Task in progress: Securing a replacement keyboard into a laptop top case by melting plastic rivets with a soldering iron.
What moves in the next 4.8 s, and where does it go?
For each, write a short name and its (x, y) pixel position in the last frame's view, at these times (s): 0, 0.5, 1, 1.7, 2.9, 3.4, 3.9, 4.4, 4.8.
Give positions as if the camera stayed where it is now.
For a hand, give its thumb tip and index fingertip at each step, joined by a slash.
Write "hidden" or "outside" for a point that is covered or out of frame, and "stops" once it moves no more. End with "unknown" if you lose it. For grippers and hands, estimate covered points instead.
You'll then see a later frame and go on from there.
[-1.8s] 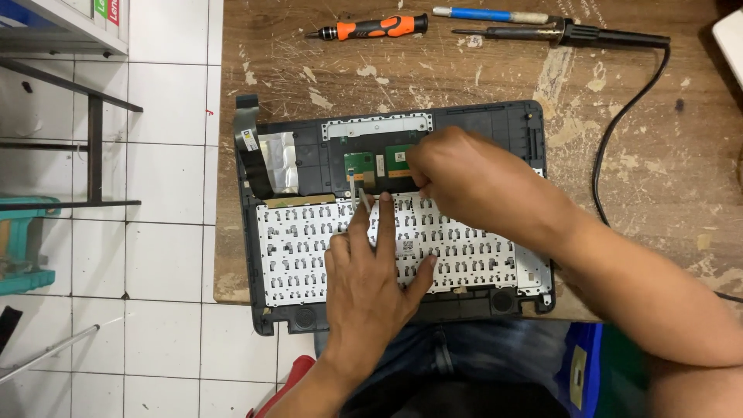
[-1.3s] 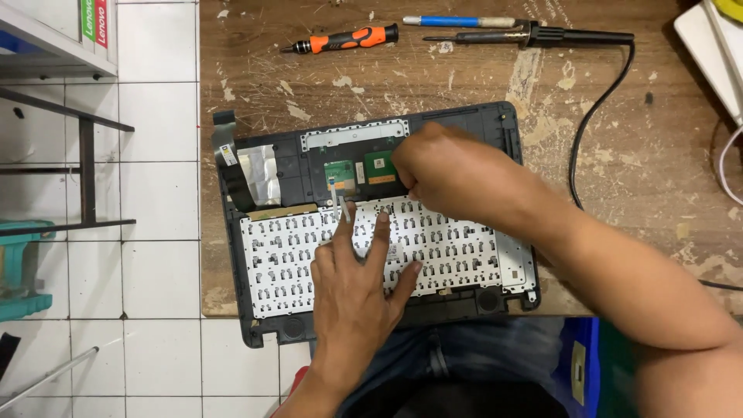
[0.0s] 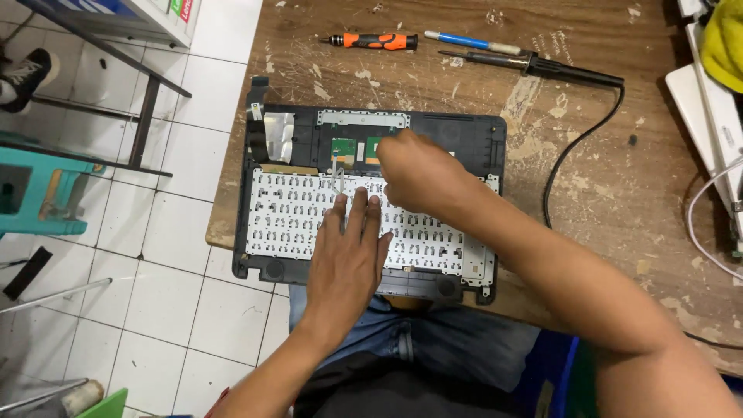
black soldering iron: (531, 64) (531, 64) (535, 72) (425, 57) (495, 5) (524, 15) (511, 162) (481, 175) (477, 176)
left hand: (392, 234)/(376, 206) (386, 236)/(378, 193) (387, 237)/(380, 194) (395, 238)/(382, 196) (404, 243)/(384, 196) (403, 240)/(384, 197) (397, 239)/(375, 196) stops
right hand: (393, 188)/(398, 183) (583, 101)/(602, 60) (570, 89)/(572, 76) (469, 68)/(460, 50) (528, 18)/(531, 4) (559, 31)/(565, 16) (547, 161)/(552, 151) (513, 172)/(518, 168) (510, 173)/(513, 169)

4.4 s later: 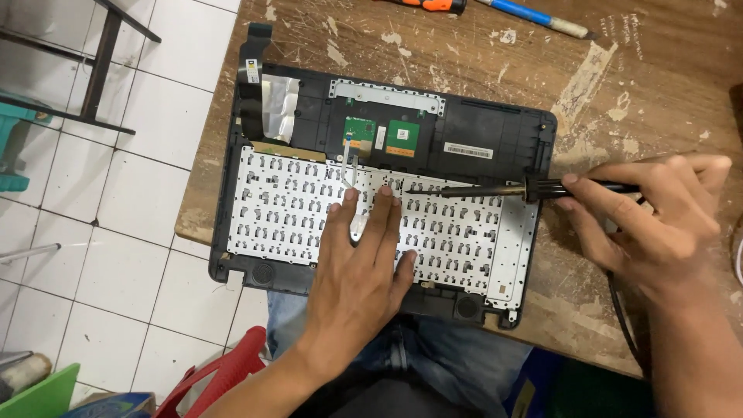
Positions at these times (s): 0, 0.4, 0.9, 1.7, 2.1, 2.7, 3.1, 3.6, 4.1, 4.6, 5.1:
black soldering iron: (528, 189) (525, 191) (523, 191) (522, 189) (519, 193) (523, 196) (523, 195) (521, 194) (527, 196) (614, 122) (566, 85)
right hand: (562, 188)/(571, 184) (560, 190)/(566, 186) (555, 190)/(565, 186) (554, 190)/(563, 185) (552, 198)/(557, 184) (560, 200)/(562, 187) (559, 194)/(564, 185) (552, 197)/(561, 187) (557, 200)/(567, 187) (650, 134)/(664, 114) (605, 103)/(611, 76)

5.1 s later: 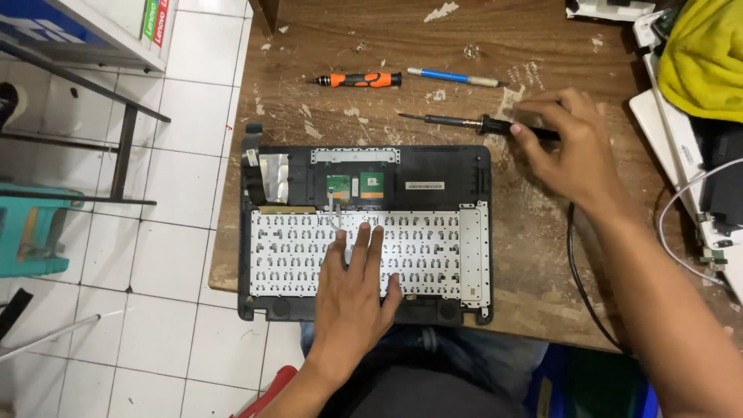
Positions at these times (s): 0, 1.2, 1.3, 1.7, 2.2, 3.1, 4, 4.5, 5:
black soldering iron: (484, 124) (508, 114) (530, 109) (541, 111) (509, 128) (506, 131) (489, 120) (467, 125) (462, 125)
orange and black screwdriver: (358, 80) (358, 80) (360, 82) (371, 28) (363, 8) stops
left hand: (394, 275)/(377, 229) (341, 115)/(342, 97) (353, 98)/(352, 73) (364, 40)/(358, 23) (357, 21)/(370, 23) (344, 76)/(379, 91) (342, 228)/(351, 203) (331, 248)/(342, 241) (338, 256)/(337, 248)
right hand: (517, 132)/(518, 112) (540, 134)/(538, 125) (555, 128)/(553, 116) (560, 132)/(557, 119) (538, 145)/(536, 127) (536, 146)/(531, 130) (519, 139)/(522, 118) (503, 141)/(499, 122) (495, 146)/(493, 121)

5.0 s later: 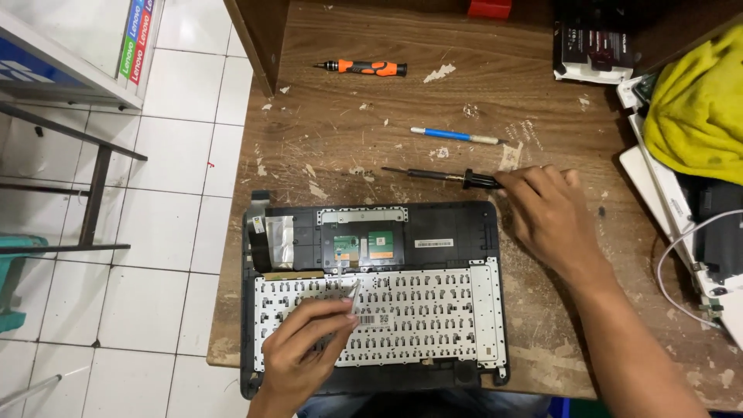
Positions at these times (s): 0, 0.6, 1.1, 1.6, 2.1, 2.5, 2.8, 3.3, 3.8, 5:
black soldering iron: (468, 179) (474, 178) (502, 227) (480, 252) (498, 249) (506, 249) (513, 242) (498, 244) (492, 247) (489, 247)
left hand: (355, 325)/(356, 317) (357, 337)/(356, 331) (408, 384)/(387, 332) (413, 369)/(379, 315) (426, 365)/(376, 310) (448, 364)/(408, 292) (443, 353)/(411, 292) (448, 354)/(410, 290) (449, 353)/(405, 279) (449, 352)/(404, 281)
right hand: (501, 199)/(499, 176) (513, 195)/(503, 176) (529, 231)/(541, 215) (501, 255)/(514, 239) (514, 247)/(536, 232) (521, 249)/(543, 231) (529, 243)/(551, 226) (510, 242)/(538, 228) (507, 245)/(533, 232) (502, 247)/(525, 233)

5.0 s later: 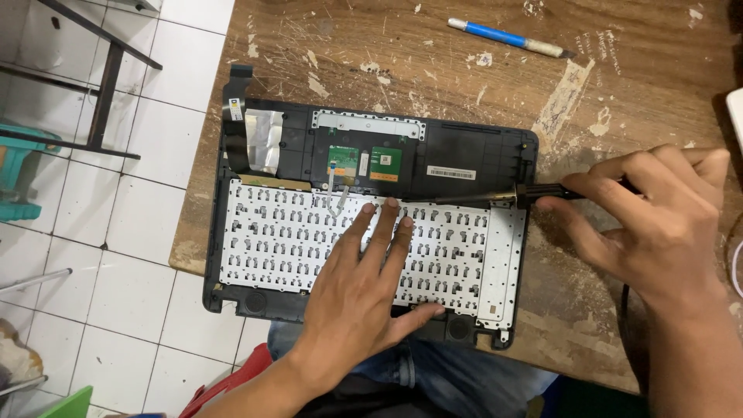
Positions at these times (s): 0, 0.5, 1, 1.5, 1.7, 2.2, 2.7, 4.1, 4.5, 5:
black soldering iron: (520, 195) (521, 196) (522, 201) (548, 194) (553, 193) (568, 137) (519, 77) (523, 120) (518, 195) (501, 200)
left hand: (446, 309)/(407, 218) (443, 308)/(409, 218) (443, 309)/(409, 217) (444, 307)/(408, 221) (443, 306)/(408, 221) (438, 311)/(408, 221) (283, 253)/(280, 233) (313, 276)/(308, 252) (369, 278)/(349, 219) (369, 259)/(327, 197)
right hand: (537, 197)/(572, 183) (536, 197)/(573, 187) (537, 206)/(579, 197) (572, 199)/(611, 183) (576, 197)/(617, 183) (597, 139)/(635, 143) (543, 85)/(568, 83) (550, 127)/(581, 124) (534, 198)/(574, 182) (517, 198)/(553, 190)

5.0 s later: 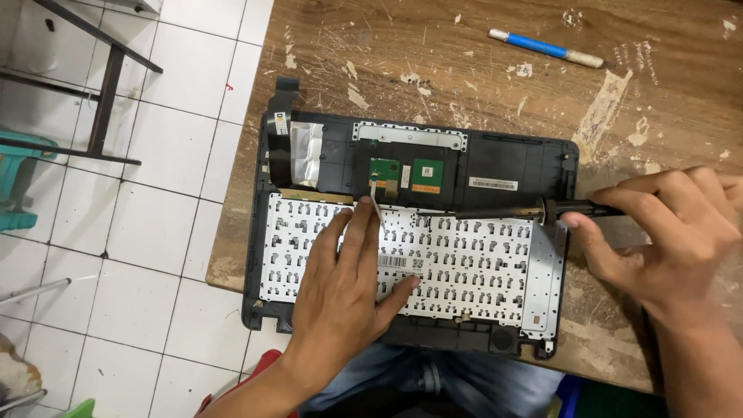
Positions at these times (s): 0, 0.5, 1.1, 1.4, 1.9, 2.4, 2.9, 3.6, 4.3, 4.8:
black soldering iron: (547, 211) (552, 207) (527, 210) (519, 205) (513, 203) (512, 204) (513, 208) (511, 214) (641, 137) (554, 93)
left hand: (418, 273)/(375, 212) (406, 276)/(378, 228) (406, 270)/(380, 208) (406, 271)/(381, 208) (405, 272)/(380, 209) (405, 272)/(380, 209) (406, 274)/(381, 208) (405, 273)/(382, 209) (407, 274)/(388, 207) (395, 280)/(387, 223)
right hand: (565, 210)/(601, 202) (574, 210)/(612, 197) (543, 211)/(581, 200) (535, 204)/(571, 200) (531, 200)/(562, 193) (532, 201)/(561, 194) (525, 210)/(563, 199) (518, 217)/(562, 210) (673, 139)/(706, 148) (597, 119)/(596, 96)

